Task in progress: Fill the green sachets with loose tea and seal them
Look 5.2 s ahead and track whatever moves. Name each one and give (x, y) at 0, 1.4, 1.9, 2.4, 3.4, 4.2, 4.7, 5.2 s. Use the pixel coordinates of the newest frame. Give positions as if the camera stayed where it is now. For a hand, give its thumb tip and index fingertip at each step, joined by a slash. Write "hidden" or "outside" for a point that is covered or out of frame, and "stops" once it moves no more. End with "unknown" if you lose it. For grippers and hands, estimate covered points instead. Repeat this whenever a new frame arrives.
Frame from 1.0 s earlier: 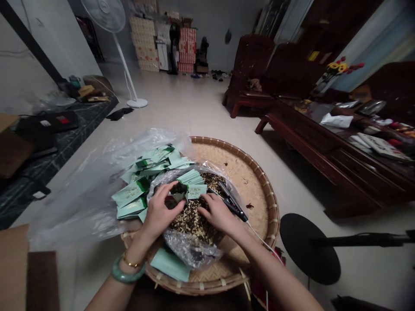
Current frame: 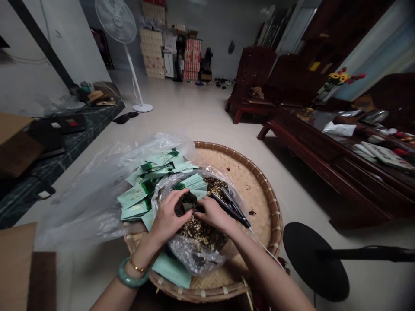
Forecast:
green tea sachet: (186, 204) (189, 206) (189, 206) (190, 209) (192, 211) (202, 210) (199, 204) (202, 205)
left hand: (188, 207)/(189, 190) (191, 206)/(193, 187) (193, 215)/(195, 194) (195, 213)/(196, 207) (196, 216)/(201, 206) (208, 203)/(207, 197) (205, 209)/(206, 201) (199, 212)/(201, 215)
right hand: (196, 214)/(194, 210) (203, 199)/(194, 186) (198, 202)/(191, 200) (223, 205)/(217, 203) (199, 213)/(198, 213) (205, 193)/(209, 197) (212, 214)/(206, 207) (216, 204)/(212, 207)

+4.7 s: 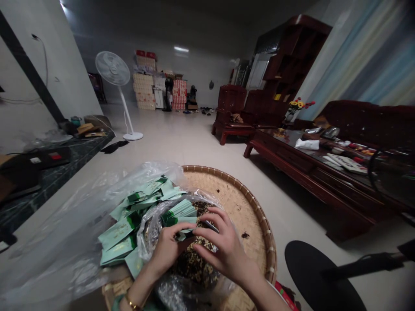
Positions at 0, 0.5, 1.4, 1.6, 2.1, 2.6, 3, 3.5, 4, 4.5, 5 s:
green tea sachet: (187, 232) (190, 233) (187, 244) (187, 242) (186, 242) (189, 242) (183, 243) (183, 239) (183, 237) (184, 233) (192, 237)
left hand: (194, 237)/(195, 228) (188, 242)/(191, 244) (186, 246)/(197, 234) (190, 251)/(197, 244) (195, 249)/(196, 243) (196, 250)/(197, 242) (192, 250)/(193, 242) (194, 246)/(194, 243) (189, 245)/(193, 237) (185, 225)/(188, 233) (199, 242)/(197, 230)
right hand: (198, 241)/(193, 234) (203, 230)/(200, 234) (196, 247)/(196, 250) (200, 242)/(198, 247) (197, 241)/(195, 245) (195, 233)/(196, 241) (209, 235)/(212, 244) (195, 236)/(190, 241) (194, 243)/(188, 237) (187, 230)/(189, 233) (195, 214)/(200, 220)

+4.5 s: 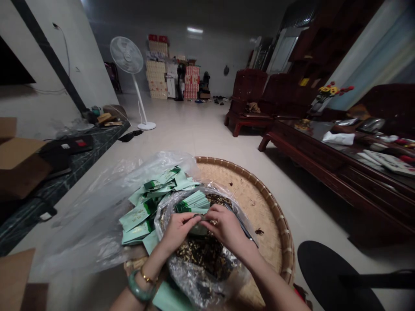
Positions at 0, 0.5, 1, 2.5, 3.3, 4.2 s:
green tea sachet: (198, 225) (206, 230) (207, 232) (203, 240) (207, 234) (206, 234)
black handheld heat sealer: (244, 228) hidden hidden (238, 225) (230, 224) (231, 224)
left hand: (200, 217)/(202, 225) (214, 235)/(211, 222) (212, 220)/(209, 220) (216, 240)/(213, 234) stops
right hand: (202, 222)/(203, 225) (211, 208)/(215, 213) (205, 217)/(213, 223) (237, 236)/(230, 214) (221, 225)/(215, 216) (226, 222)/(220, 212)

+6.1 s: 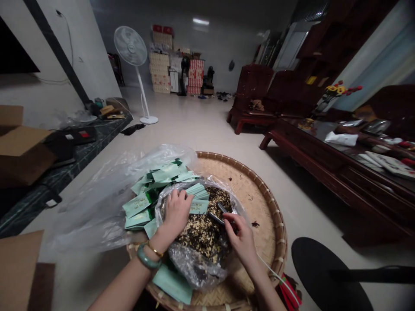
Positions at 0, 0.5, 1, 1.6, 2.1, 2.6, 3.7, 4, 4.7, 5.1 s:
green tea sachet: hidden (195, 201) (208, 216) (207, 211) (207, 212) (204, 214) (186, 204) (187, 203) (189, 203) (197, 210)
black handheld heat sealer: (225, 221) (235, 217) (240, 224) stops
left hand: (188, 205)/(193, 200) (186, 202)/(186, 201) (203, 220)/(198, 218) (197, 205)/(197, 204) (195, 201)/(201, 201) (197, 218)/(207, 203) (187, 208)/(187, 195) (187, 207)/(188, 195) (187, 208)/(187, 195) (195, 214)/(197, 199)
right hand: (225, 220)/(222, 216) (238, 223)/(237, 208) (221, 208)/(218, 194) (218, 216)/(214, 214) (213, 213)/(205, 213) (210, 209)/(202, 216) (197, 227)/(195, 213) (196, 239)/(192, 219) (215, 202)/(205, 207) (231, 185)/(222, 188)

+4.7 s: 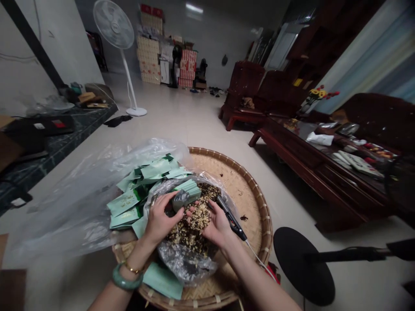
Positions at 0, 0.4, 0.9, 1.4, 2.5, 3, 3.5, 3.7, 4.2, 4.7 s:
green tea sachet: (181, 200) (189, 207) (188, 209) (187, 208) (181, 207) (182, 206) (181, 206) (182, 206) (185, 209) (187, 211)
left hand: (179, 205)/(179, 193) (187, 211)/(190, 197) (190, 212)/(192, 196) (189, 212)/(190, 196) (186, 209)/(185, 191) (185, 208)/(184, 192) (185, 209)/(184, 192) (185, 209)/(184, 192) (187, 211)/(187, 195) (191, 214)/(190, 197)
right hand: (208, 199)/(197, 204) (224, 182)/(215, 185) (218, 183)/(207, 181) (207, 207)/(198, 188) unknown

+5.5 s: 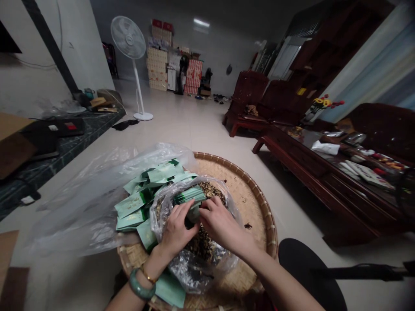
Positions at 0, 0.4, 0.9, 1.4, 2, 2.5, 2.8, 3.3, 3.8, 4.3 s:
green tea sachet: (193, 215) (193, 214) (197, 221) (191, 221) (187, 220) (189, 220) (193, 220) (197, 220) (195, 224) (199, 228)
left hand: (195, 219)/(196, 200) (195, 223)/(200, 201) (199, 229)/(203, 221) (197, 231)/(201, 213) (195, 230)/(199, 213) (197, 227)/(199, 209) (196, 222)/(197, 206) (196, 216)/(197, 215) (198, 207)/(197, 208) (209, 220)/(206, 211)
right hand: (202, 219)/(200, 222) (198, 222)/(193, 225) (209, 226)/(204, 225) (202, 224)/(200, 232) (194, 224)/(190, 226) (201, 218)/(198, 221) (203, 211)/(201, 215) (205, 229)/(203, 220) (201, 216)/(205, 217) (204, 211)/(215, 221)

